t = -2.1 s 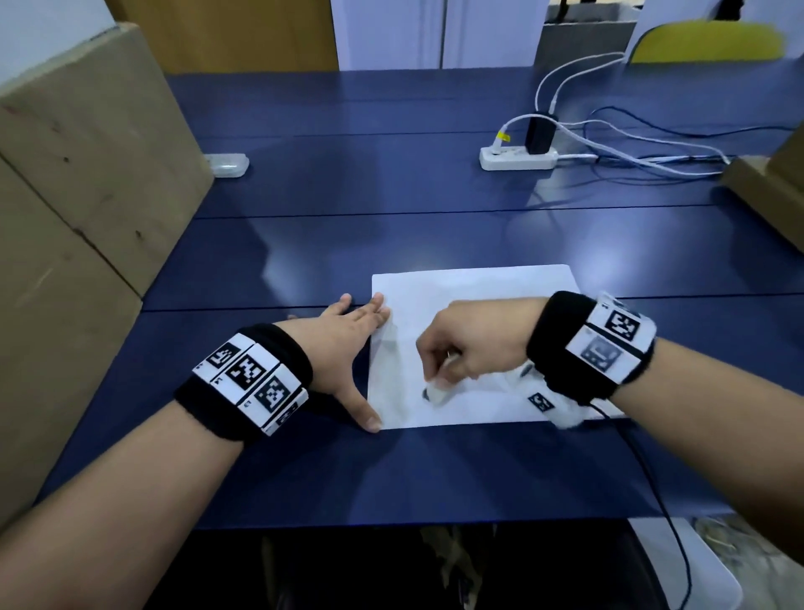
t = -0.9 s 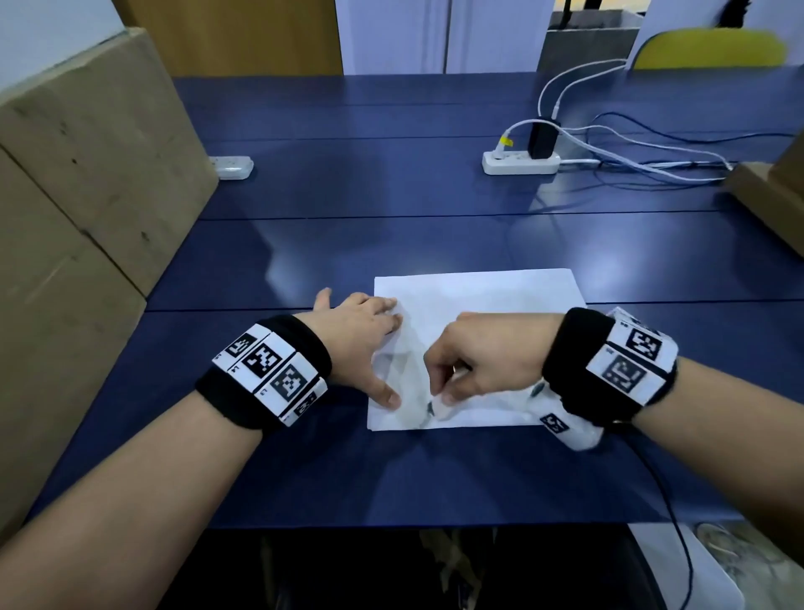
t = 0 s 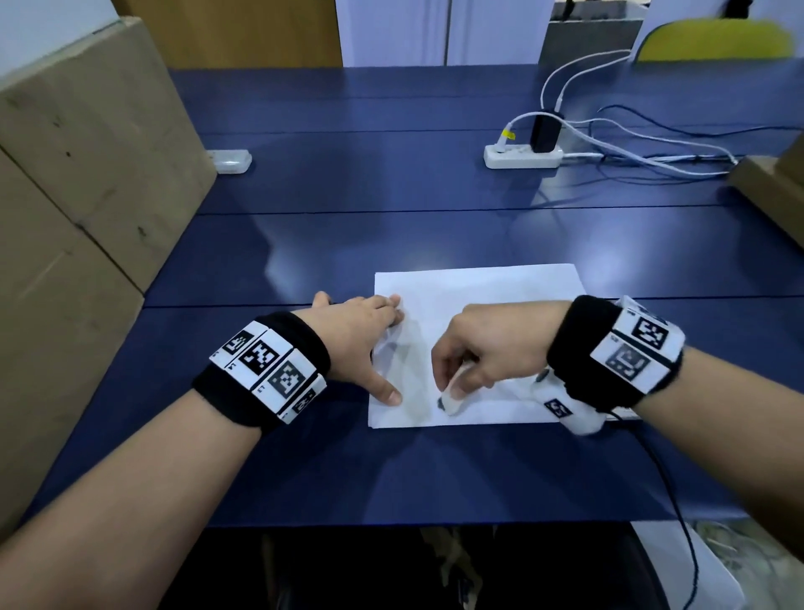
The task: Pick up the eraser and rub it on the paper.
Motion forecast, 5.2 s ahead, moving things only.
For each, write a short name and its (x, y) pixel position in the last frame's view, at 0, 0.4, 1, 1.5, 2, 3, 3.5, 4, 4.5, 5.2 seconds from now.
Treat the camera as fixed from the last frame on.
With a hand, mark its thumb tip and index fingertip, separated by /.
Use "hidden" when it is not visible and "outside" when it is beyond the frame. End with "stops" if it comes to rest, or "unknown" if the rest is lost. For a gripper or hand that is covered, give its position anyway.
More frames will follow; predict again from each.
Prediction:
small white eraser: (452, 397) (450, 390) (450, 322) (449, 335) (456, 392) (460, 373) (454, 322) (460, 326) (464, 348) (464, 326)
left hand: (402, 403)/(399, 313) (401, 405)/(405, 316) (400, 407)/(399, 319) (400, 405)/(403, 316) (398, 405)/(407, 316) (396, 409)/(408, 317) (397, 408)/(402, 318) (405, 404)/(407, 320) (425, 393)/(403, 326) (426, 394)/(401, 336)
right hand: (449, 397)/(445, 389) (450, 389)/(448, 383) (447, 320)/(450, 317) (449, 335)/(447, 331) (456, 383)/(452, 377) (458, 368)/(454, 362) (457, 319)/(454, 319) (460, 323)/(461, 321) (466, 345)/(460, 342) (465, 325)/(462, 323)

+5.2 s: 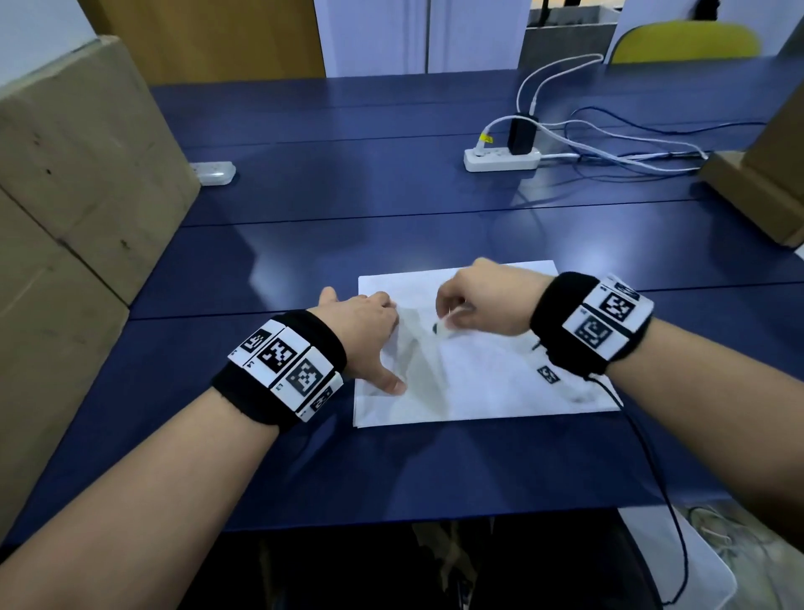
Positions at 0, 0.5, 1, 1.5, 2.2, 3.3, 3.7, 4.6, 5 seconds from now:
small white eraser: (445, 326) (446, 324) (451, 360) (461, 386) (452, 331) (454, 342) (459, 357) (461, 331) (458, 353)
left hand: (409, 393)/(384, 338) (409, 392)/(389, 331) (408, 397)/(393, 320) (408, 398)/(393, 321) (407, 396)/(390, 320) (407, 397)/(389, 323) (406, 396)/(400, 328) (407, 399)/(402, 330) (406, 400)/(421, 321)
right hand: (445, 324)/(443, 323) (446, 321)/(445, 322) (455, 355)/(450, 354) (462, 382)/(456, 378) (451, 331)/(450, 329) (454, 338)/(450, 334) (459, 353)/(455, 351) (459, 331)/(460, 327) (460, 347)/(457, 345)

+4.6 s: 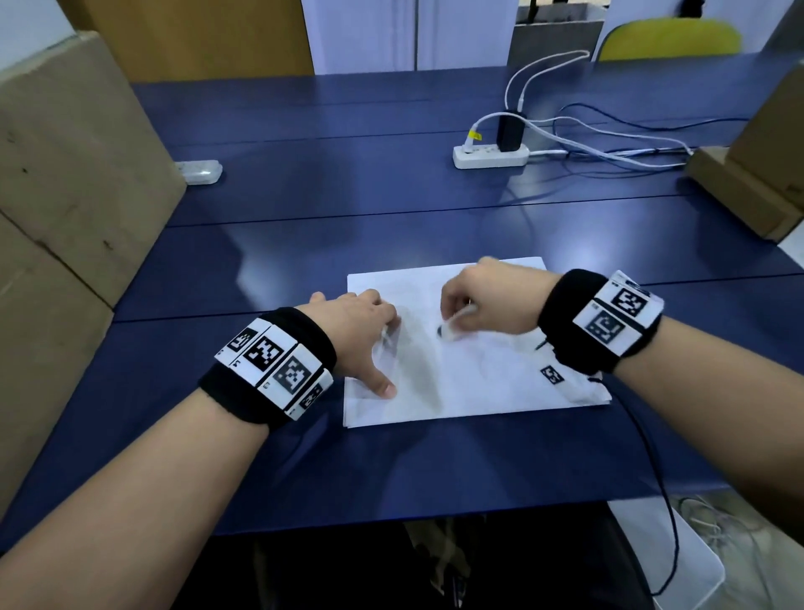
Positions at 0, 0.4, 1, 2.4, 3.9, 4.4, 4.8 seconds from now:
small white eraser: (451, 328) (448, 350) (458, 323) (467, 387) (460, 312) (458, 348) (459, 341)
left hand: (397, 397)/(391, 328) (396, 398)/(411, 319) (414, 398)/(404, 326) (414, 400)/(406, 327) (411, 398)/(402, 330) (413, 399)/(404, 326) (416, 396)/(408, 322)
right hand: (448, 328)/(449, 324) (449, 344)/(446, 342) (454, 323)/(457, 320) (468, 382)/(462, 382) (453, 314)/(461, 309) (456, 348)/(459, 345) (458, 340)/(459, 336)

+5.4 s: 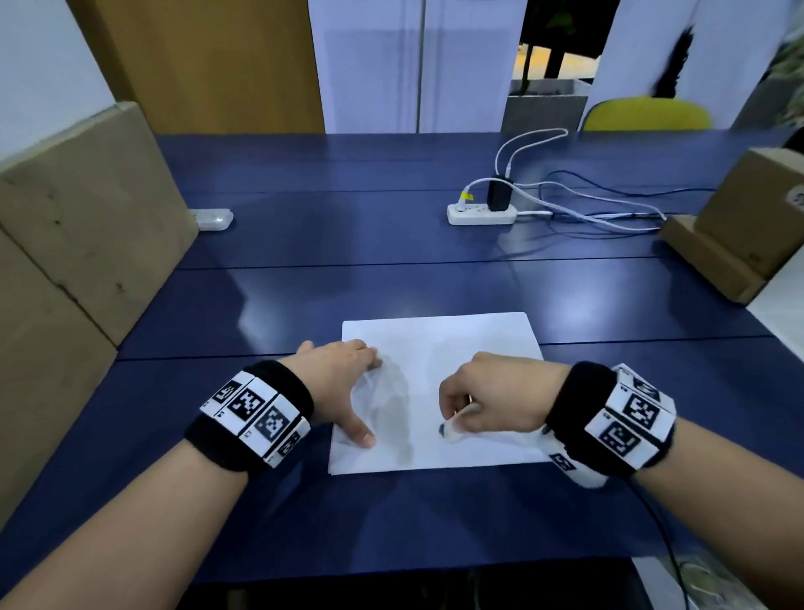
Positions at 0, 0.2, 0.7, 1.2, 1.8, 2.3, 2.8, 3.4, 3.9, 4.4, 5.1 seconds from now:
small white eraser: (455, 426) (458, 431) (475, 344) (470, 378) (459, 321) (461, 346) (463, 373) (464, 335) (467, 327) (471, 363) (472, 326)
left hand: (375, 445)/(382, 358) (382, 441)/(381, 361) (441, 382)/(429, 331) (427, 390)/(426, 328) (427, 393)/(421, 335) (425, 393)/(417, 341) stops
right hand: (445, 428)/(452, 422) (454, 431)/(451, 424) (479, 344)/(471, 335) (474, 372)/(462, 374) (463, 319)/(458, 323) (468, 341)/(459, 343) (470, 369)/(460, 371) (467, 333)/(458, 331) (473, 335)/(462, 325) (483, 365)/(466, 355) (480, 333)/(472, 327)

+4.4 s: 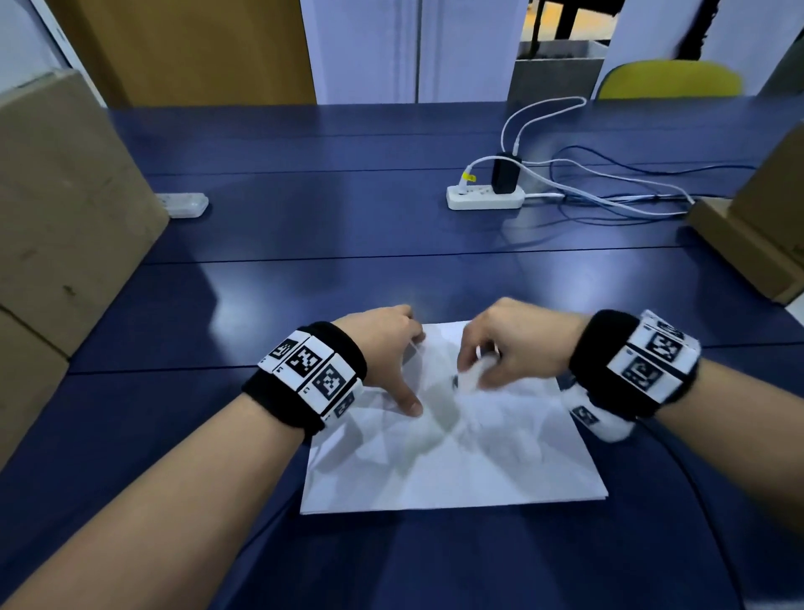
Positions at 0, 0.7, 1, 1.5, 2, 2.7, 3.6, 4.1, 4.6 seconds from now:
small white eraser: (470, 377) (472, 332) (475, 340) (479, 331) (483, 367) (481, 336) (479, 343) (493, 389) (491, 375)
left hand: (417, 414)/(408, 351) (418, 415)/(411, 352) (418, 412)/(420, 346) (417, 414)/(419, 350) (417, 413)/(420, 346) (419, 413)/(420, 348) (420, 413)/(419, 349) (421, 411)/(424, 340) (422, 413)/(424, 342)
right hand: (484, 380)/(465, 368) (481, 341)/(472, 333) (488, 351)/(473, 343) (488, 338)/(475, 329) (497, 370)/(480, 362) (489, 342)/(476, 334) (488, 353)/(478, 345) (507, 398)/(488, 385) (503, 384)/(488, 373)

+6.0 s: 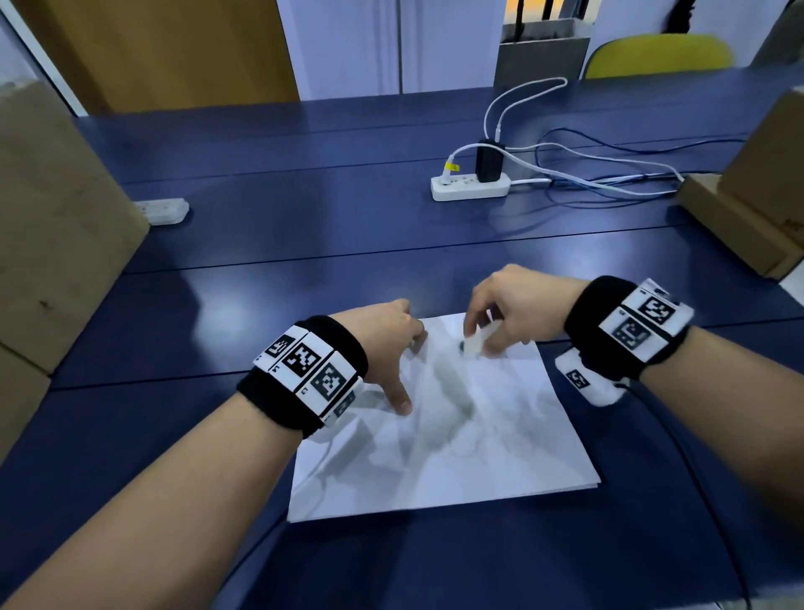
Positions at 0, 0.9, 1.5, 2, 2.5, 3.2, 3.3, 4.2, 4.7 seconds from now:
small white eraser: (475, 342) (487, 379) (471, 333) (474, 320) (478, 346) (471, 320) (471, 323) (486, 375) (475, 340)
left hand: (411, 410)/(411, 352) (440, 394)/(414, 344) (439, 394)/(415, 346) (431, 400)/(416, 347) (431, 400)/(413, 349) (431, 400)/(414, 347) (431, 400)/(413, 345) (433, 399)/(429, 332) (433, 401)/(429, 332)
right hand: (488, 355)/(471, 343) (501, 384)/(476, 369) (485, 343)/(472, 334) (484, 329)/(479, 321) (495, 356)/(486, 347) (481, 330)/(478, 322) (479, 330)/(479, 325) (495, 381)/(486, 369) (484, 349)/(478, 339)

